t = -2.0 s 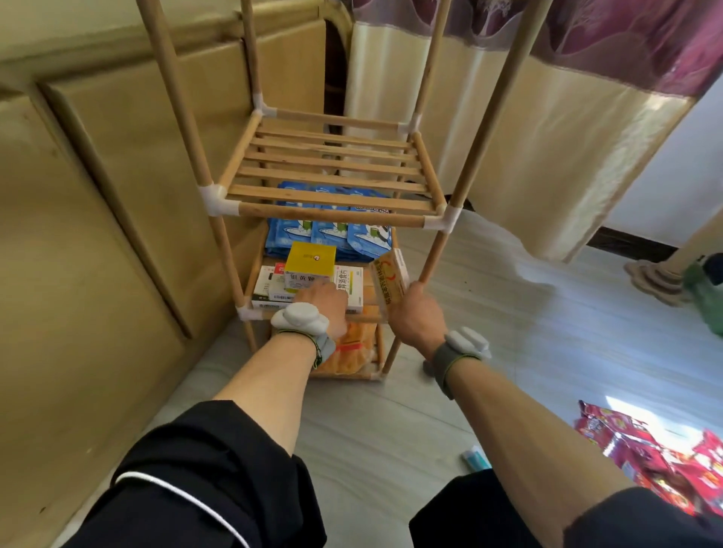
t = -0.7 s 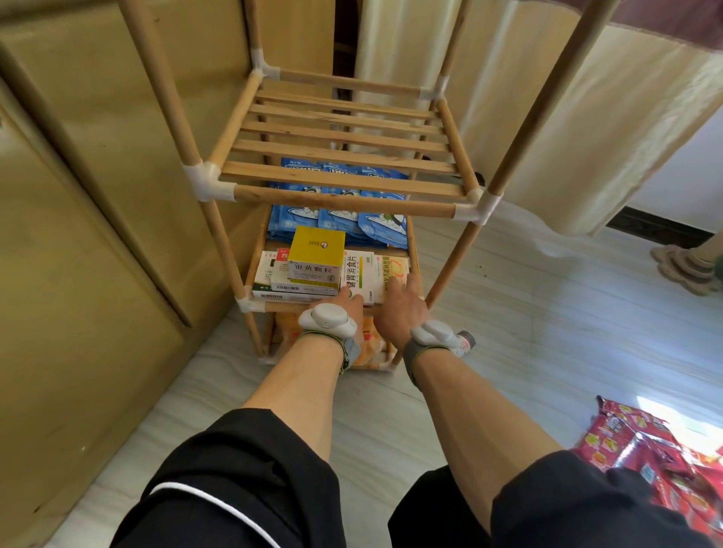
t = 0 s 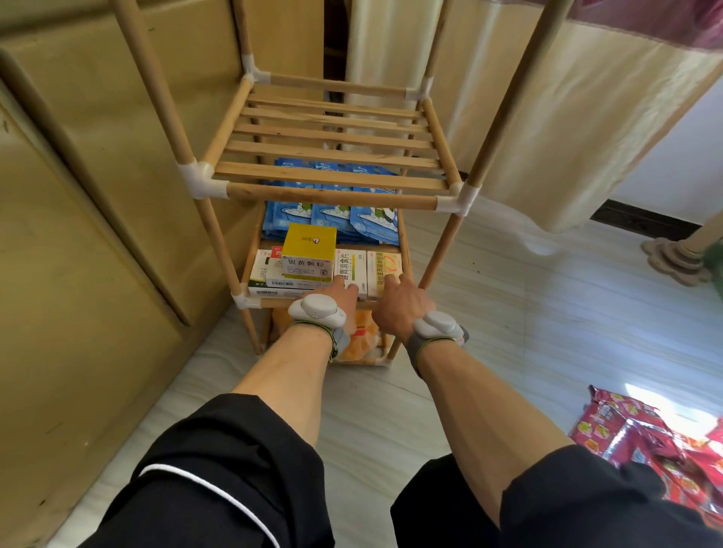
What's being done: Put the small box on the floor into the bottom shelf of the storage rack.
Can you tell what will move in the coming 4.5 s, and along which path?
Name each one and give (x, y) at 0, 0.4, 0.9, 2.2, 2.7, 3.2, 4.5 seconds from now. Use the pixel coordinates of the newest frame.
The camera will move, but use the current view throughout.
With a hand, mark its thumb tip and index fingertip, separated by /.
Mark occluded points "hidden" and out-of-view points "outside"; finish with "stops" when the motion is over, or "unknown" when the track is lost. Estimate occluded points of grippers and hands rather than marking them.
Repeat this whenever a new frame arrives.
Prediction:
small yellow-orange box: (384, 270) (401, 285) stops
left hand: (346, 318)/(348, 294) (377, 331)/(365, 320) (563, 372)/(547, 339) outside outside outside (667, 414)/(694, 370)
right hand: (383, 304)/(387, 287) (427, 327)/(423, 318) (688, 422)/(669, 397) outside outside outside outside

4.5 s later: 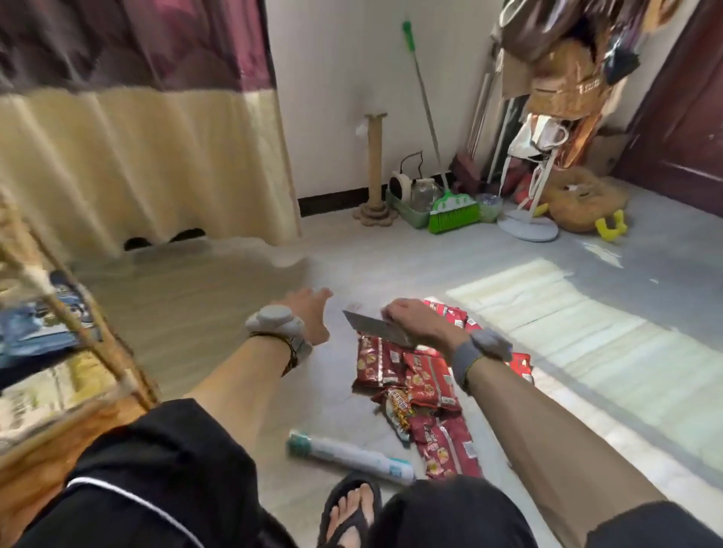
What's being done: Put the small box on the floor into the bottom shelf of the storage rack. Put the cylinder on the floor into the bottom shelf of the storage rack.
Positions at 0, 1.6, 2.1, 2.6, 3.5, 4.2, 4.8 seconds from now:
small white and green box: (376, 328) (78, 356) (92, 362) (89, 364) stops
long white and teal cylinder: (350, 456) (350, 456) (350, 456) (350, 456) (350, 456) (358, 455) (310, 400)
left hand: (319, 330)/(328, 292) (36, 455)/(31, 397) unknown
right hand: (386, 312)/(389, 326) (64, 385)/(89, 360) (85, 396)/(98, 365) (89, 399)/(92, 359) (325, 435)/(336, 411) (379, 469)/(381, 448) (322, 416)/(325, 394)

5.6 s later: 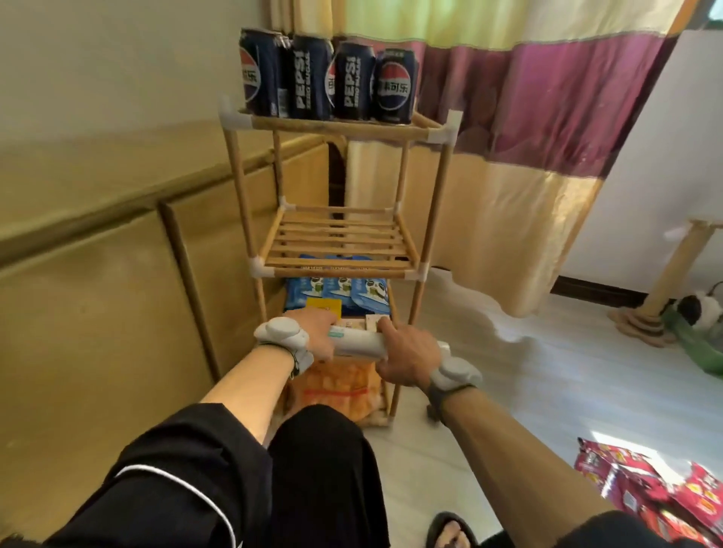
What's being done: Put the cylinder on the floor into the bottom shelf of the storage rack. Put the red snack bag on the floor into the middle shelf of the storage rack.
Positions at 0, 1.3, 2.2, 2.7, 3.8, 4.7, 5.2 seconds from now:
long white and teal cylinder: (356, 341) (347, 301) (347, 308) (348, 311) (357, 312) stops
left hand: (330, 356)/(331, 336) (332, 332)/(333, 304) (335, 334)/(333, 303) (334, 334)/(334, 303) (341, 348)/(342, 326) (563, 382)/(570, 359) (625, 485)/(633, 459)
right hand: (377, 363)/(378, 332) (371, 303)/(358, 288) (349, 307)/(357, 306) (347, 310)/(357, 309) (384, 347)/(384, 329) (666, 430)/(670, 413) outside

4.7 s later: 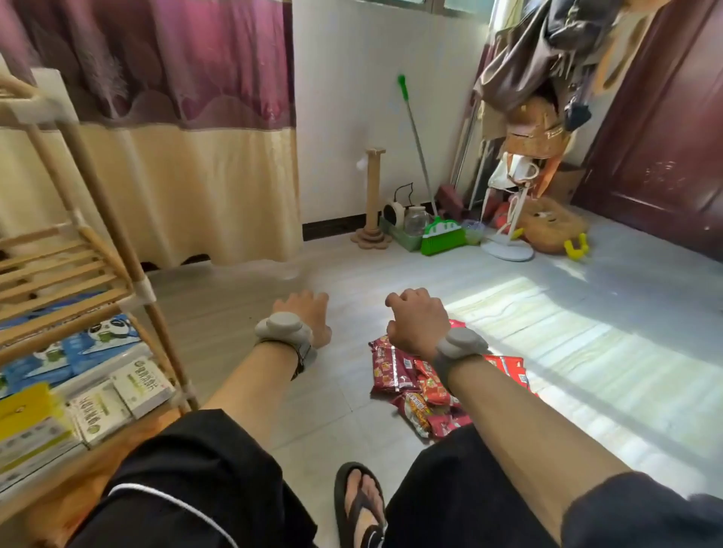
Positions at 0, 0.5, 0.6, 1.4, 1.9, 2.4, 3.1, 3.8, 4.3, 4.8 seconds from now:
maroon noodle bag: (450, 423) (450, 423) (450, 423) (464, 434) (411, 398) (299, 334) (229, 333) (266, 310) (260, 299) (173, 344)
red noodle bag: (433, 382) (433, 382) (433, 382) (438, 382) (445, 370) (345, 314) (279, 318) (283, 303) (294, 278) (224, 301)
left hand: (324, 324)/(322, 301) (392, 365)/(389, 342) (403, 380)/(400, 361) (459, 439)/(442, 452) (400, 402)/(400, 405) (282, 321)/(273, 336) (220, 319)/(236, 329) (245, 281)/(269, 304) (254, 292)/(255, 315) (140, 343)/(159, 355)
right hand: (392, 318)/(390, 303) (465, 351)/(468, 340) (466, 366)/(470, 356) (447, 386)/(465, 401) (452, 358)/(454, 365) (367, 312)/(367, 311) (309, 329)/(299, 314) (292, 304)/(280, 305) (286, 281)/(255, 303) (226, 317)/(212, 315)

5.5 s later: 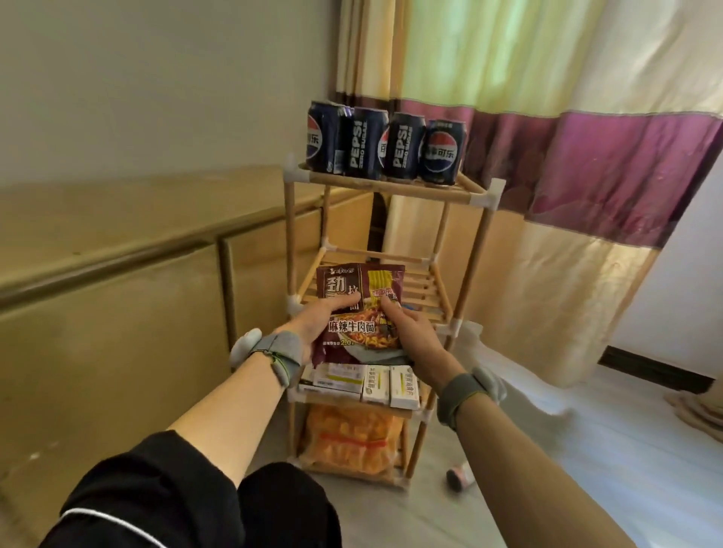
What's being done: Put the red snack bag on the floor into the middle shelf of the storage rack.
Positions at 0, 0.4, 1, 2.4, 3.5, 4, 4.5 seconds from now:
maroon noodle bag: (359, 313) (354, 272) (349, 251) (343, 255) stops
red noodle bag: (382, 356) (365, 306) hidden (350, 278) stops
small jar with dark lid: (461, 477) (461, 477) (461, 477) (461, 477) (463, 466) (466, 464) (417, 434)
left hand: (367, 302)/(365, 312) (353, 242)/(342, 266) (333, 246)/(321, 244) (430, 370)/(435, 354) (434, 533)/(434, 498) unknown
right hand: (378, 297)/(375, 309) (364, 269)/(369, 265) (356, 245)/(365, 262) (471, 354)/(467, 342) (454, 454)/(483, 457) (454, 456)/(471, 443) (403, 425)/(408, 408)

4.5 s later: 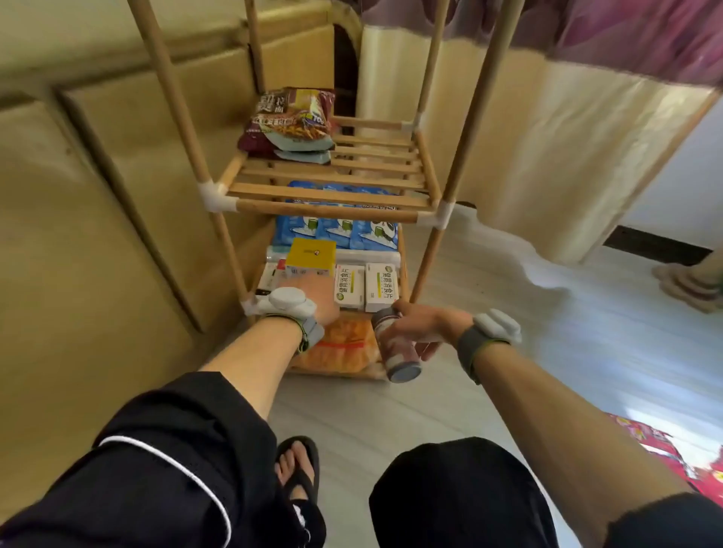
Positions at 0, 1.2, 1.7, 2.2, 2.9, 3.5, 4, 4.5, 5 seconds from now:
small jar with dark lid: (395, 345) (343, 281) (346, 279) (343, 277) (345, 282) (345, 282) hidden hidden hidden
maroon bag with noodle picture: (636, 547) (636, 547) (636, 547) (636, 547) (636, 547) (636, 547) (636, 547) (630, 546) (619, 541)
left hand: (334, 295)/(328, 296) (305, 299)/(311, 248) (309, 299)/(312, 247) (309, 299)/(312, 246) (390, 334)/(399, 312) (651, 382)/(687, 359) (669, 477)/(652, 473) (650, 508)/(613, 448) (632, 502)/(617, 433)
right hand: (378, 338)/(385, 316) (346, 283)/(358, 267) (366, 303)/(369, 271) (341, 295)/(346, 261) (435, 340)/(432, 321) outside outside (629, 533)/outside (611, 531)/(667, 542)

